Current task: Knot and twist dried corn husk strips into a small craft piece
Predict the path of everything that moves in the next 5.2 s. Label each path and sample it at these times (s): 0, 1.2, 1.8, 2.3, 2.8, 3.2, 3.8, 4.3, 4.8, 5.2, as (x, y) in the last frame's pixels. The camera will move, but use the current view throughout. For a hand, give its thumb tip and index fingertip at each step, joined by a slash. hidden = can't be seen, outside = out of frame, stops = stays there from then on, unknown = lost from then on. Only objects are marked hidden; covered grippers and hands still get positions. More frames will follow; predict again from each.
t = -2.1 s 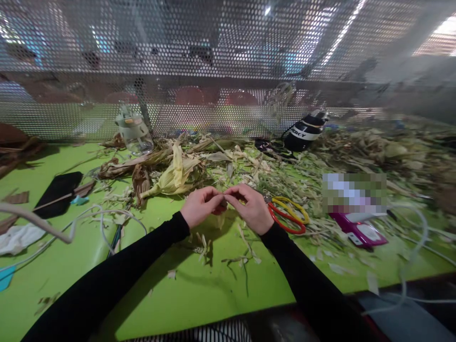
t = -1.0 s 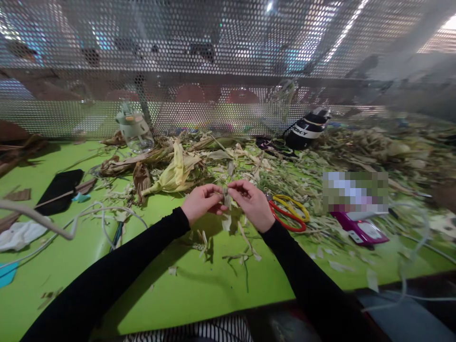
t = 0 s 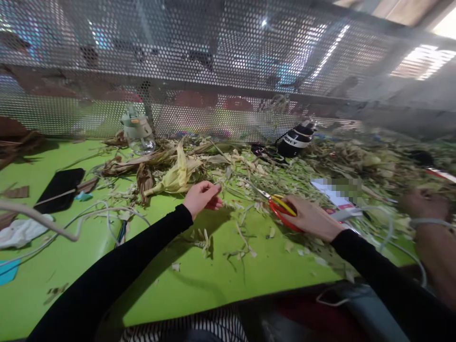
pale corn husk strip: (219, 195) (224, 201) (219, 198) (218, 202) (222, 205) (223, 203) (224, 196) (224, 195) (223, 202) (228, 203)
red and yellow scissors: (279, 206) (268, 206) (270, 202) stops
left hand: (221, 185)/(216, 193) (227, 191)/(220, 193) (219, 187)/(214, 188) (219, 197)/(216, 197) (222, 195)/(218, 198) (227, 195)/(220, 196) stops
right hand: (277, 210)/(281, 209) (260, 206)/(267, 209) (219, 187)/(221, 191) (220, 195)/(218, 193) (225, 197)/(219, 197) (223, 196)/(221, 192) (224, 195)/(223, 192) (226, 194)/(224, 193) (225, 194)/(224, 195) (226, 192)/(223, 191)

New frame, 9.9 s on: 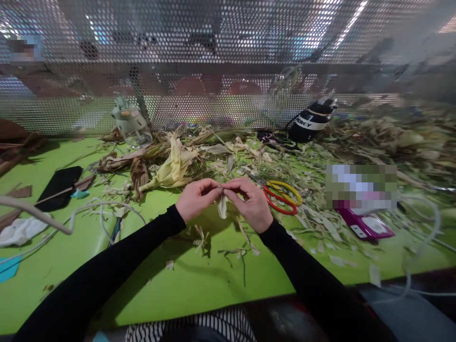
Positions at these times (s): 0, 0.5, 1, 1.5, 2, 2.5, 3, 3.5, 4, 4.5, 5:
right hand: (225, 190)/(222, 188) (226, 189)/(222, 186) (227, 190)/(224, 188) (228, 189)/(226, 188) (227, 188)/(225, 186) (229, 189)/(225, 188) (227, 189)/(224, 188) (229, 193)/(222, 192) (227, 193)/(227, 190) (227, 194)/(227, 191) (228, 195)/(226, 196)

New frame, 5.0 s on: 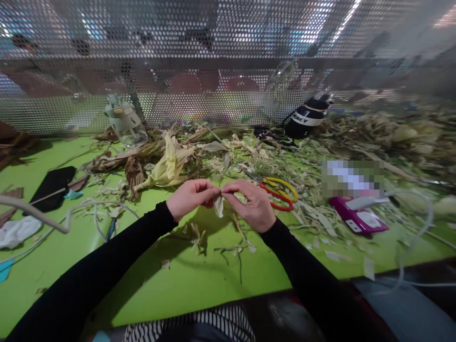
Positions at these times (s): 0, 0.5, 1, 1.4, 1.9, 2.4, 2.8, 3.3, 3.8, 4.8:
left hand: (224, 189)/(217, 196) (225, 191)/(216, 198) (226, 191)/(218, 196) (227, 193)/(216, 199) (225, 192)/(217, 196) (228, 196)/(217, 194) (226, 190)/(218, 197) (226, 193)/(218, 194) (226, 195)/(217, 200) (220, 199)/(218, 191)

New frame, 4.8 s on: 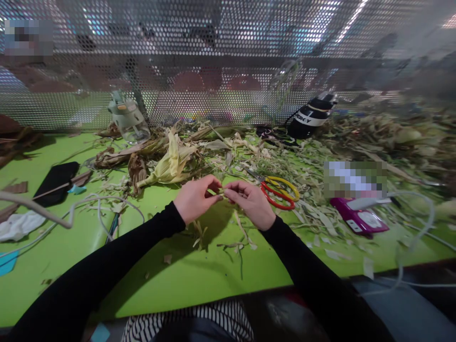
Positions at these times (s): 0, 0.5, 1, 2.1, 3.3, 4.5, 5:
pale corn husk strip: (222, 192) (224, 191) (222, 190) (215, 175) (217, 180) (217, 190) (213, 200)
red and yellow scissors: (276, 190) (276, 190) (276, 190) (260, 209) (249, 211) (278, 201) (278, 201)
left hand: (223, 197)/(221, 188) (226, 190)/(221, 193) (220, 190)/(215, 188) (216, 173)/(209, 174) (219, 175)/(213, 177) (218, 183)/(212, 182) (213, 208)/(213, 201)
right hand: (224, 191)/(223, 191) (226, 190)/(225, 189) (248, 178)/(244, 178) (249, 213)/(257, 193) (239, 216)/(251, 205) (217, 191)/(214, 182) (212, 200)/(214, 198)

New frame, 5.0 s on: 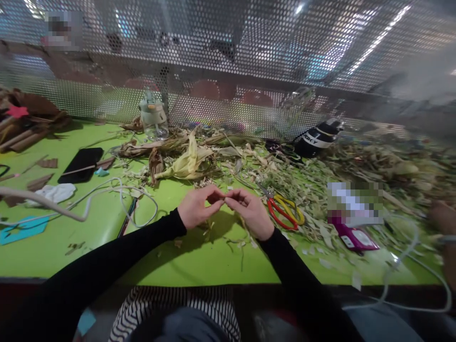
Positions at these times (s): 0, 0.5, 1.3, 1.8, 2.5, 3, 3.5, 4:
pale corn husk strip: (226, 199) (220, 200) (223, 203) (227, 205) (241, 195) (226, 206) (223, 209) (219, 213)
knotted corn husk craft piece: (208, 227) (208, 227) (213, 227) (223, 208) (220, 203) (223, 209) (221, 211) (217, 213)
left hand: (226, 205)/(226, 199) (221, 203)/(219, 200) (208, 229)/(209, 228) (226, 214)/(227, 209) (222, 204)/(225, 203) (226, 213)/(229, 210) (227, 211)/(223, 213) (222, 216)/(218, 219)
right hand: (225, 198)/(226, 197) (221, 203)/(222, 200) (226, 204)/(228, 203) (230, 208)/(231, 209) (244, 202)/(245, 198) (230, 208)/(231, 207) (226, 212)/(225, 211) (224, 212)/(222, 214)

